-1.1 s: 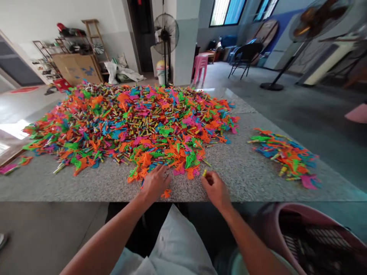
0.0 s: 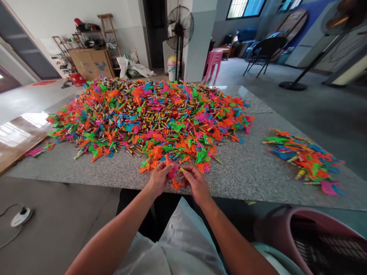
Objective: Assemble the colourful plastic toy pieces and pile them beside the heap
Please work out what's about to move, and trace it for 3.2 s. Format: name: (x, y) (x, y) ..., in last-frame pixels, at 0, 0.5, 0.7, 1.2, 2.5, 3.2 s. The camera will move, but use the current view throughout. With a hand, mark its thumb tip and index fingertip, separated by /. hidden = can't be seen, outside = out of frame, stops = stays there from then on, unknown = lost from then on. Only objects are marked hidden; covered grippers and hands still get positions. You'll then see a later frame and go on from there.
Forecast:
yellow foil tube: (182, 170) (179, 169) (180, 174) (266, 157) stops
pink plastic toy piece: (173, 173) (174, 171) (174, 175) (278, 161) stops
orange plastic toy piece: (176, 184) (176, 184) (176, 184) (174, 181) (168, 169) (176, 170)
left hand: (175, 164)/(173, 164) (173, 164)/(168, 166) (174, 165)/(171, 167) (178, 184)/(171, 180) (171, 166)/(171, 168) (176, 173)/(182, 173)
right hand: (184, 169)/(183, 169) (179, 170)/(179, 172) (178, 174)/(179, 177) (249, 155)/(248, 156) (183, 175)/(181, 175) (182, 171)/(180, 169)

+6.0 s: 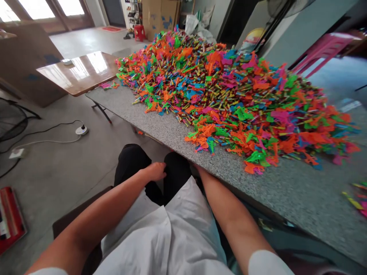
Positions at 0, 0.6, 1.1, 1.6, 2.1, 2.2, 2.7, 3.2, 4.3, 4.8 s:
gold foil tube: hidden hidden (226, 183) (228, 168) (223, 159) (229, 157) (221, 150) (218, 153) (217, 161) (271, 179)
blue plastic toy piece: hidden hidden hidden (212, 146) (216, 138) (216, 138) (216, 156) (211, 158) (210, 161) (259, 173)
left hand: (165, 174)/(164, 171) (188, 144)/(188, 144) (218, 148)/(211, 138) (211, 150)/(213, 142) (216, 139)/(213, 138) (221, 139)/(214, 137) (227, 151)/(220, 155) (219, 154)/(215, 156) (221, 158)/(213, 159) (234, 155)/(231, 154)

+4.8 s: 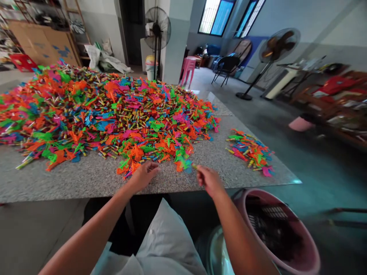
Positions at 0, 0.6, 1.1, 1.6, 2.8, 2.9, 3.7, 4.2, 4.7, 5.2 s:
gold foil tube: (194, 167) (224, 148) stops
blue plastic toy piece: (187, 167) (231, 155) stops
pink plastic toy piece: hidden (175, 167) (145, 162) (140, 162) (144, 169) (143, 170) (145, 180) stops
gold foil tube: hidden hidden (194, 142) (192, 144) (148, 174) (148, 176) (152, 170) stops
left hand: (159, 169)/(160, 167) (172, 170)/(172, 167) (149, 167)/(148, 170) (144, 166)/(143, 168) (144, 168)/(143, 168) (142, 168)/(142, 169) (145, 174)/(147, 172) stops
right hand: (197, 164)/(195, 168) (188, 153)/(188, 149) (197, 144)/(196, 140) (192, 145)/(192, 145) (146, 178)/(148, 178) (147, 177)/(148, 177) (156, 171)/(152, 169) stops

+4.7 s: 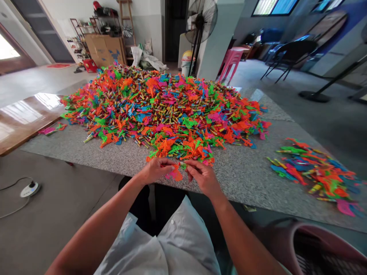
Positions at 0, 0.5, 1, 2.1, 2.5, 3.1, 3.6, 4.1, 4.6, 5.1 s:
green plastic toy piece: hidden hidden hidden hidden hidden (184, 164) (174, 152) (180, 152) (181, 153) (183, 154)
striped foil tube: hidden hidden hidden hidden hidden hidden (199, 159) (182, 161) (183, 161) (186, 161)
left hand: (173, 168)/(175, 167) (175, 168)/(176, 168) (176, 171)/(178, 171) (184, 162)/(185, 153) (184, 160)/(185, 158) (189, 167)/(186, 165) (171, 144)/(166, 151) (178, 152)/(173, 154) (178, 153)/(174, 155) (180, 154)/(175, 155)
right hand: (187, 167)/(183, 164) (187, 170)/(182, 165) (187, 172)/(183, 168) (217, 163)/(218, 159) (201, 165)/(199, 160) (197, 158)/(194, 157) (198, 155)/(197, 156) (180, 163)/(180, 163) (183, 162)/(181, 162) (188, 162)/(184, 162)

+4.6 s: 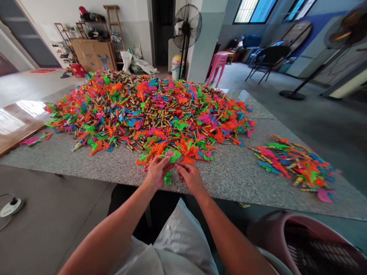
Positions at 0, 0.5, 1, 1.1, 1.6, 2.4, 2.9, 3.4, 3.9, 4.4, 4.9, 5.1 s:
green plastic toy piece: (174, 156) (176, 157) (179, 162) (180, 163) (251, 159) stops
striped foil tube: (176, 164) (178, 164) (184, 167) (186, 168) (241, 156) stops
orange plastic toy piece: hidden hidden hidden hidden hidden (179, 176) (165, 176) (161, 174) (160, 174) (165, 179) (253, 150) (253, 150)
silvery foil tube: hidden hidden hidden hidden hidden hidden hidden (167, 168) (167, 170) (172, 178) hidden hidden
left hand: (171, 157)/(167, 158) (172, 157)/(167, 158) (177, 162)/(172, 164) (178, 163)/(174, 166) (165, 174)/(162, 171) (178, 179)/(176, 176) (166, 177)/(166, 173) (159, 169)/(157, 167) (161, 167)/(159, 169) (168, 170)/(166, 173) (159, 171)/(157, 159) (166, 169)/(160, 160)
right hand: (176, 165)/(174, 165) (180, 165)/(177, 164) (185, 166)/(183, 166) (186, 167)/(184, 168) (226, 154)/(224, 154) (186, 172)/(182, 169) (174, 164)/(170, 160) (168, 169)/(167, 168) (168, 171)/(166, 170) (171, 180)/(170, 180) (240, 154)/(236, 157) (188, 165)/(187, 164)

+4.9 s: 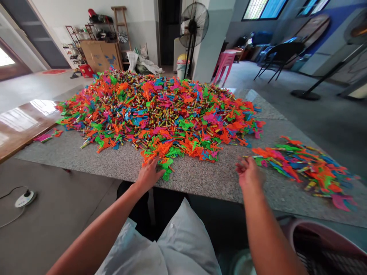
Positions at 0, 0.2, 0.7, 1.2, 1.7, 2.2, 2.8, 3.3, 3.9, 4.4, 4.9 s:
green plastic toy piece: (165, 163) (165, 163) (163, 161) (164, 156) (168, 160) (171, 167) (177, 169) (271, 164) hidden hidden hidden
pink foil tube: hidden hidden (175, 162) (171, 164) (174, 166) (177, 172) (182, 174) hidden hidden hidden hidden
green plastic toy piece: (167, 175) (167, 175) (167, 175) (167, 175) (167, 175) (167, 175) (167, 175) (178, 186) (168, 180) (171, 179) (170, 182)
gold foil tube: hidden hidden hidden hidden hidden hidden hidden hidden (164, 159) (174, 170) (173, 173)
left hand: (163, 169)/(161, 158) (170, 168)/(164, 159) (167, 164)/(158, 157) (167, 160)/(162, 169) (169, 166)/(161, 174) (174, 173)/(163, 180) (181, 175)/(168, 181) (176, 188)/(175, 178) (164, 182)/(163, 177) (168, 177)/(171, 175) (169, 177)/(171, 178)
right hand: (247, 155)/(243, 158) (193, 165)/(192, 163) (176, 164)/(177, 165) (174, 165)/(172, 164) (177, 165)/(175, 164) (179, 169)/(179, 167) (184, 172)/(183, 172) (220, 153)/(217, 152) (166, 161)/(168, 162) (175, 169)/(176, 169) (176, 172)/(175, 172)

